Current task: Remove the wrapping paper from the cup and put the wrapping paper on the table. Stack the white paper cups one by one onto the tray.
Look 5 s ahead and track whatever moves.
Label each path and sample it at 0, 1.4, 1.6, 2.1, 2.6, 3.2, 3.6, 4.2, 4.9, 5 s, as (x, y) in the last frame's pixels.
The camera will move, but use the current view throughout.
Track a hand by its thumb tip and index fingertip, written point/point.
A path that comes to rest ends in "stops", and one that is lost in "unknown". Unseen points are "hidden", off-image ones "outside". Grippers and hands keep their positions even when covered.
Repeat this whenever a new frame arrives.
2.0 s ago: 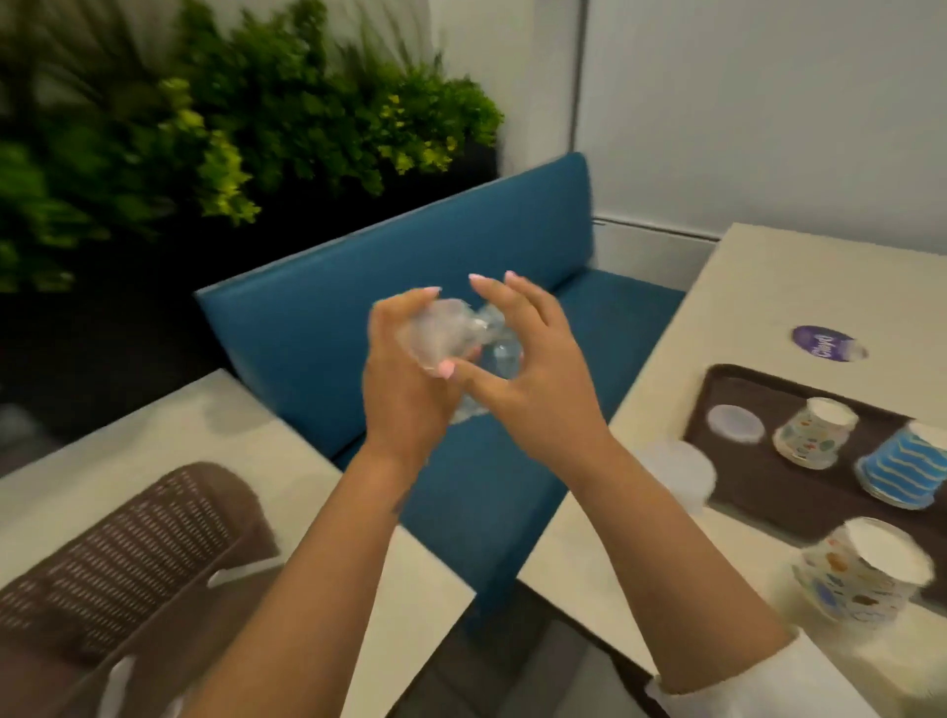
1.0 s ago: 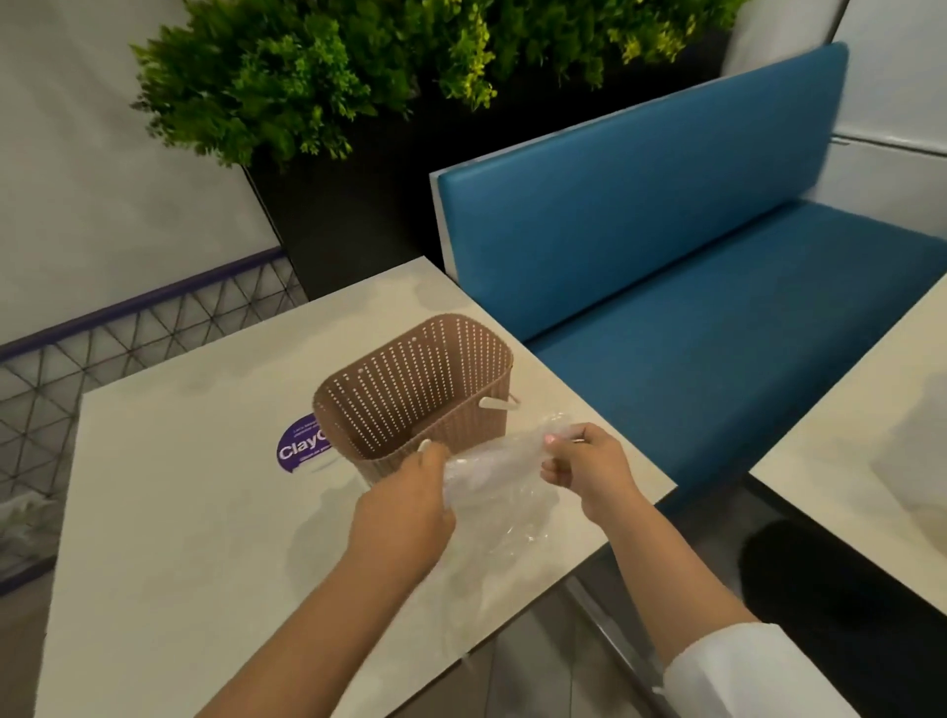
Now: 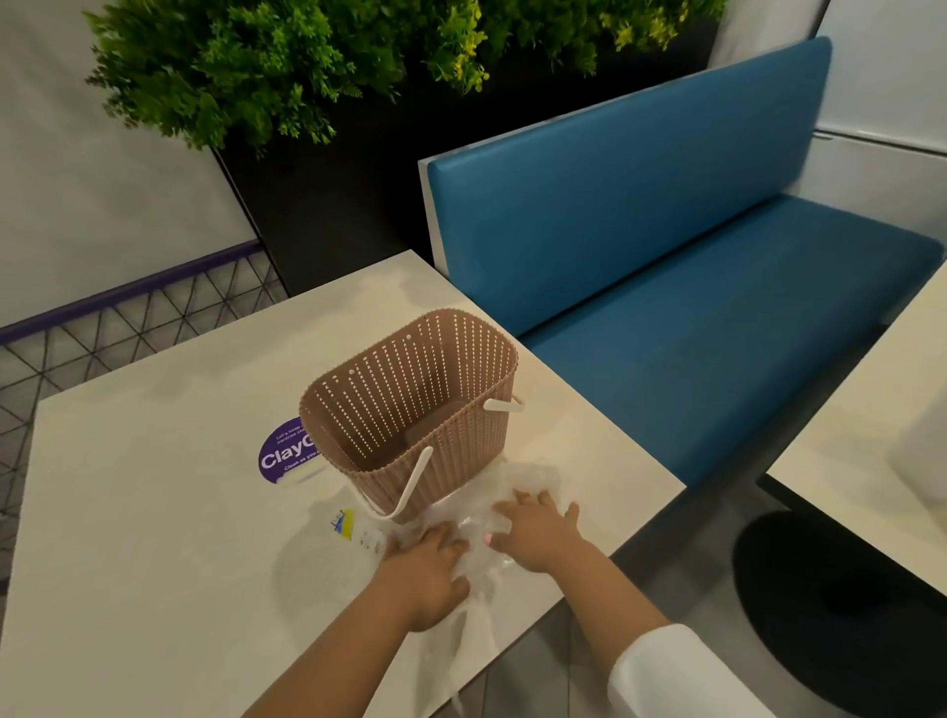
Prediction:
left hand: (466, 573)/(466, 528) outside outside outside outside outside outside outside outside outside
right hand: (484, 528)/(494, 498) outside outside unknown

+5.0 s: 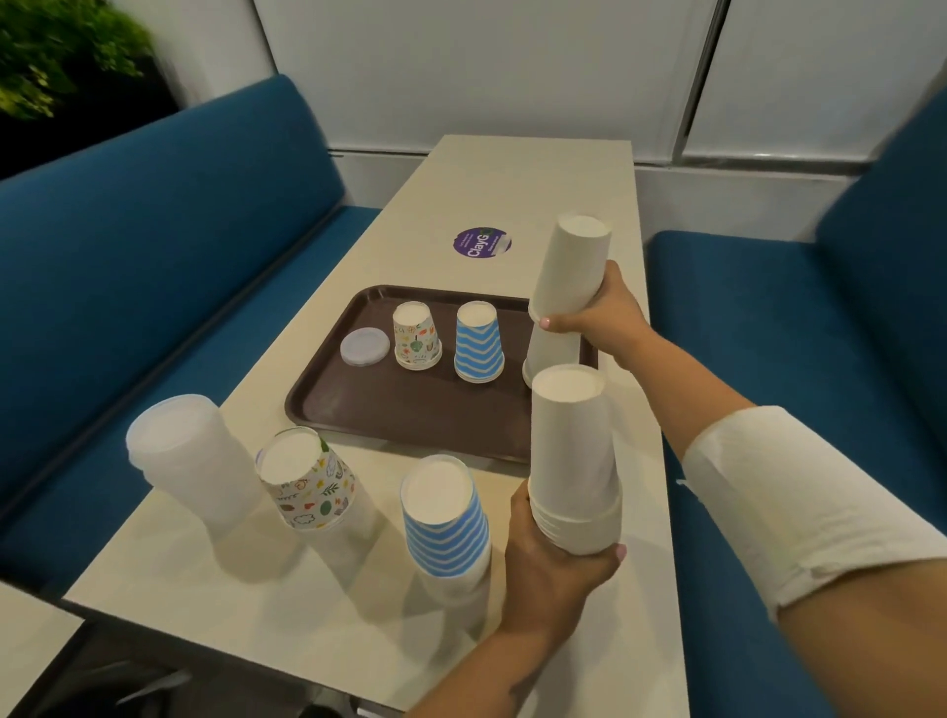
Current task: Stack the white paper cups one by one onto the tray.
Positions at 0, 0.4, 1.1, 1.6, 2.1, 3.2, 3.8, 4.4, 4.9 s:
stack of white paper cups: (573, 466) (578, 464) (587, 462) (602, 483) (626, 470) (625, 523) (604, 498) (593, 483) (594, 475)
white paper cup: (570, 272) (557, 335) (562, 346) (562, 346) (562, 346) (562, 346) (562, 346) hidden hidden
few nested white paper cups: hidden hidden hidden hidden hidden (640, 354) (619, 239) (571, 289) (566, 324)
left hand: (630, 559)/(558, 483) (630, 557)/(560, 479) (626, 533)/(556, 476) (654, 563)/(578, 480) (675, 563)/(616, 469) (671, 566)/(608, 469) (648, 563)/(588, 476) (634, 542)/(576, 470) (638, 532)/(570, 457)
right hand: (538, 321)/(580, 269) (543, 366)/(572, 327) (564, 507)/(577, 450) (608, 465)/(602, 448) (606, 384)/(621, 370) (628, 329)/(639, 327) (614, 212)/(641, 216) (554, 294)/(590, 260) (575, 332)/(603, 290)

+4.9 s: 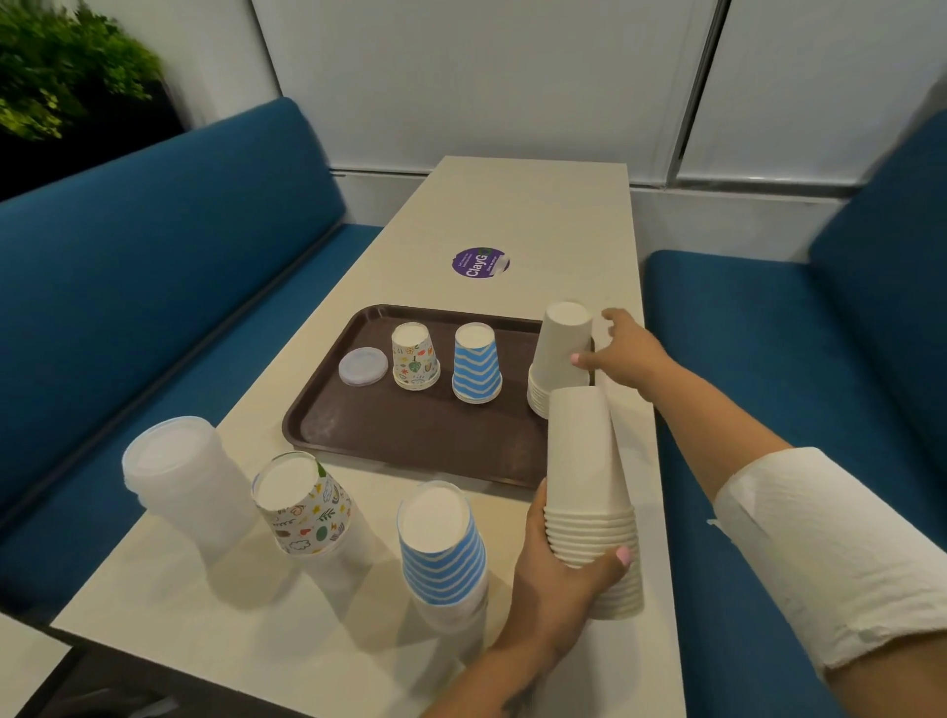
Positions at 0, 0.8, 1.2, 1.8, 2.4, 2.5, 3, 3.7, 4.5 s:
stack of white paper cups: (590, 500) (623, 566) (608, 541) (595, 518) (596, 509) (600, 502) (627, 489) (607, 518) (597, 481)
few nested white paper cups: (562, 348) (557, 367) (557, 367) (557, 367) hidden hidden hidden hidden hidden
few nested white paper cups: hidden (622, 415) (617, 319) (576, 277) (562, 344) (561, 345) (561, 345) (561, 345) hidden
few nested white paper cups: hidden hidden hidden hidden hidden hidden hidden (617, 327) (570, 294)
left hand: (634, 559)/(567, 481) (675, 605)/(616, 527) (658, 616)/(598, 533) (644, 584)/(591, 515) (640, 571)/(582, 503) (643, 567)/(587, 497) (680, 571)/(581, 468) (657, 582)/(571, 480) (645, 534)/(570, 458)
right hand: (571, 355)/(599, 313) (592, 357)/(614, 347) (616, 258)/(643, 257) (561, 256)/(598, 208) (563, 303)/(595, 259) (585, 280)/(604, 264) (583, 359)/(606, 351) (619, 231)/(637, 254) (542, 260)/(570, 224)

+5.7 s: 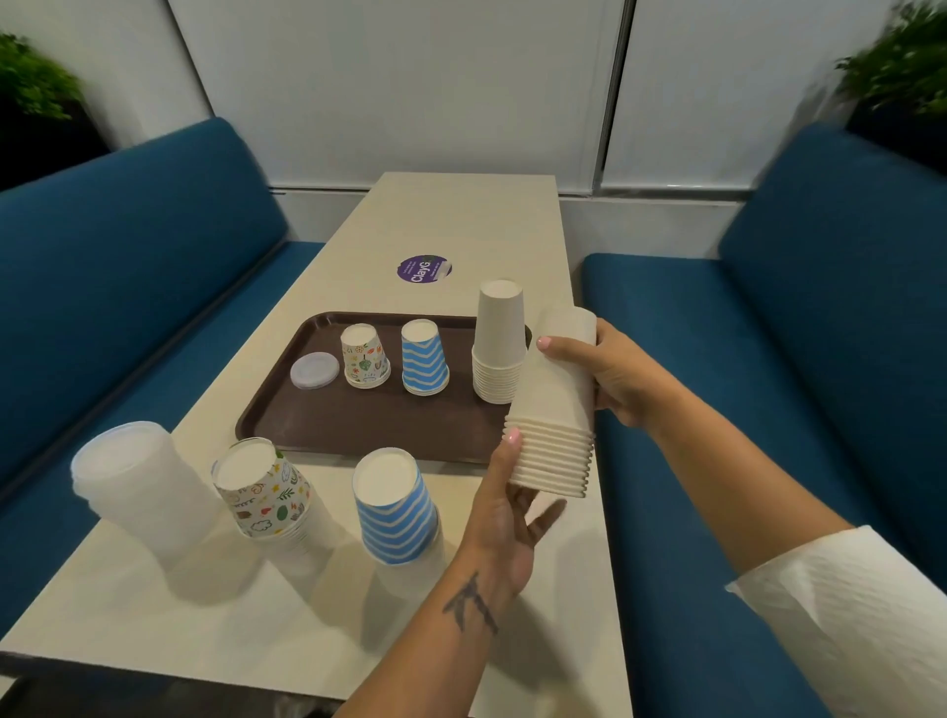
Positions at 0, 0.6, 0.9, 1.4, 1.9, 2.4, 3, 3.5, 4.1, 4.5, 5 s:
stack of white paper cups: (553, 404) (538, 446) (525, 425) (524, 418) (521, 412) (528, 391) (529, 448) (512, 432) (513, 424) (509, 403) (506, 403)
few nested white paper cups: hidden (557, 323) (546, 253) (506, 257) (499, 311) (494, 309) (494, 309) hidden hidden hidden hidden
white paper cup: hidden hidden hidden hidden hidden hidden (533, 330) (517, 235) (496, 325) (504, 245) (488, 263)
left hand: (528, 433)/(543, 432) (519, 435)/(551, 446) (496, 440)/(531, 444) (496, 437)/(528, 438) (496, 430)/(526, 430) (500, 408)/(539, 410) (509, 436)/(552, 428) (479, 430)/(526, 428) (484, 403)/(524, 396) (484, 420)/(523, 414) (484, 430)/(520, 426)
right hand: (530, 343)/(550, 323) (552, 270)/(559, 276) (551, 206)/(568, 205) (490, 241)/(518, 195) (494, 312)/(495, 261) (526, 287)/(529, 288) (537, 290)/(537, 284) (533, 185)/(548, 192) (494, 300)/(505, 284) (507, 221)/(525, 221) (481, 271)/(509, 214)

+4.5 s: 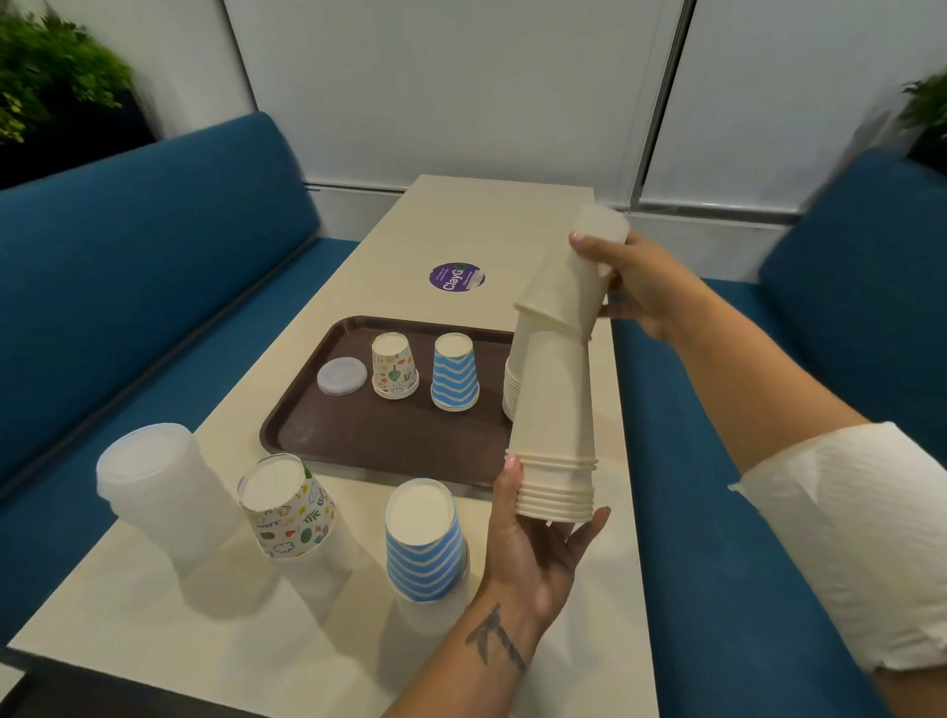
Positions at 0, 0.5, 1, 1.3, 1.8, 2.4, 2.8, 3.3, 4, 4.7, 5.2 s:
stack of white paper cups: (553, 437) (549, 436) (557, 423) (576, 480) (561, 443) (554, 437) (553, 423) (596, 410) (587, 468) (561, 435) (549, 433)
white paper cup: (571, 274) (546, 288) (546, 322) (546, 322) (546, 322) hidden hidden hidden hidden hidden hidden
few nested white paper cups: hidden hidden hidden (580, 386) (593, 278) (547, 288) (544, 323) (544, 323) (544, 323) (544, 323) hidden
few nested white paper cups: hidden hidden hidden hidden hidden hidden hidden hidden (619, 342) (588, 220) (544, 302)
left hand: (525, 454)/(566, 450) (525, 464)/(562, 461) (533, 447)/(568, 441) (563, 446)/(590, 438) (536, 446)/(575, 450) (521, 450)/(566, 451) (513, 439)/(563, 435) (565, 444)/(601, 432) (580, 488)/(595, 471) (539, 475)/(574, 473) (531, 472)/(565, 475)
right hand: (564, 242)/(579, 241) (527, 290)/(561, 232) (581, 265)/(586, 264) (569, 358)/(569, 323) (595, 240)/(601, 236) (528, 288)/(552, 226) (550, 284)/(577, 244) (593, 347)/(588, 331) (622, 284)/(619, 287) (580, 186)/(621, 158) (528, 286)/(556, 242)

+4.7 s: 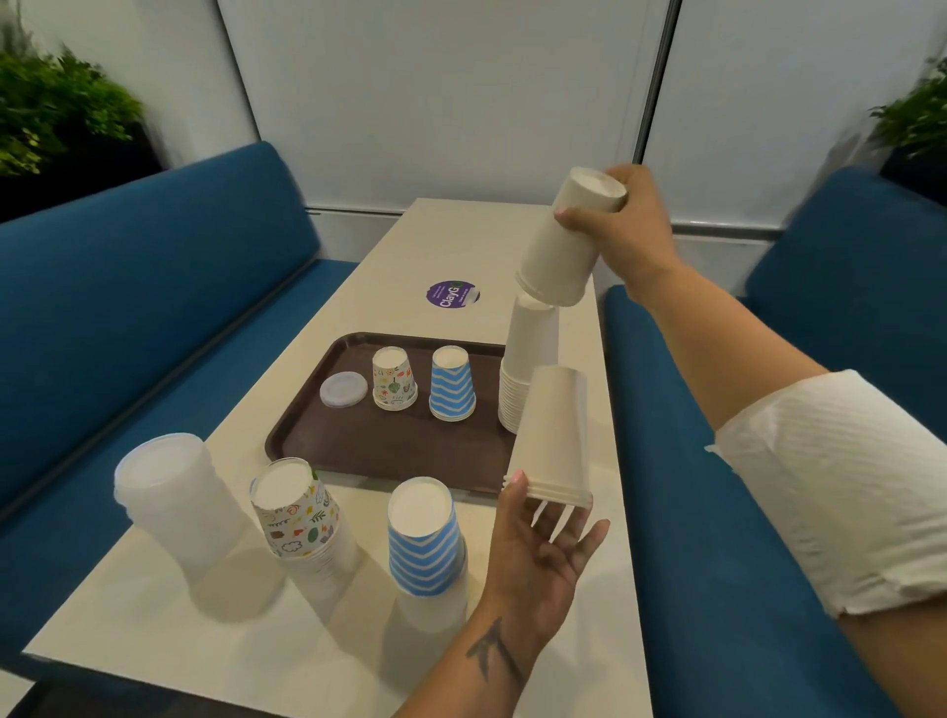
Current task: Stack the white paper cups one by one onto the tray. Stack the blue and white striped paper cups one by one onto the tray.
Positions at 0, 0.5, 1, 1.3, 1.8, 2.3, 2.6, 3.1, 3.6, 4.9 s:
stack of white paper cups: (550, 437) (541, 435) (550, 411) (563, 385) (557, 237) (536, 298) (533, 322) stops
few nested white paper cups: (570, 238) (534, 314) (533, 319) (533, 319) hidden hidden hidden hidden hidden hidden
stack of blue and white striped paper cups: (426, 551) (426, 551) (426, 551) (426, 551) (426, 551) (426, 551) (426, 551) (426, 551) hidden (434, 525)
left hand: (531, 473)/(564, 473) (523, 471)/(556, 474) (528, 445)/(570, 450) (523, 434)/(580, 442) (536, 456)/(573, 461) (537, 456)/(569, 459) (537, 455)/(568, 459) (534, 448)/(567, 448) (434, 457)/(490, 440) (426, 643)/(410, 548)
right hand: (562, 208)/(598, 183) (519, 300)/(544, 259) (548, 297)/(559, 285) (555, 334)/(563, 308) (544, 206)/(586, 162) (511, 288)/(540, 241) (512, 312)/(539, 268) (529, 281)/(571, 237) (527, 375)/(562, 336) (390, 575)/(428, 515)

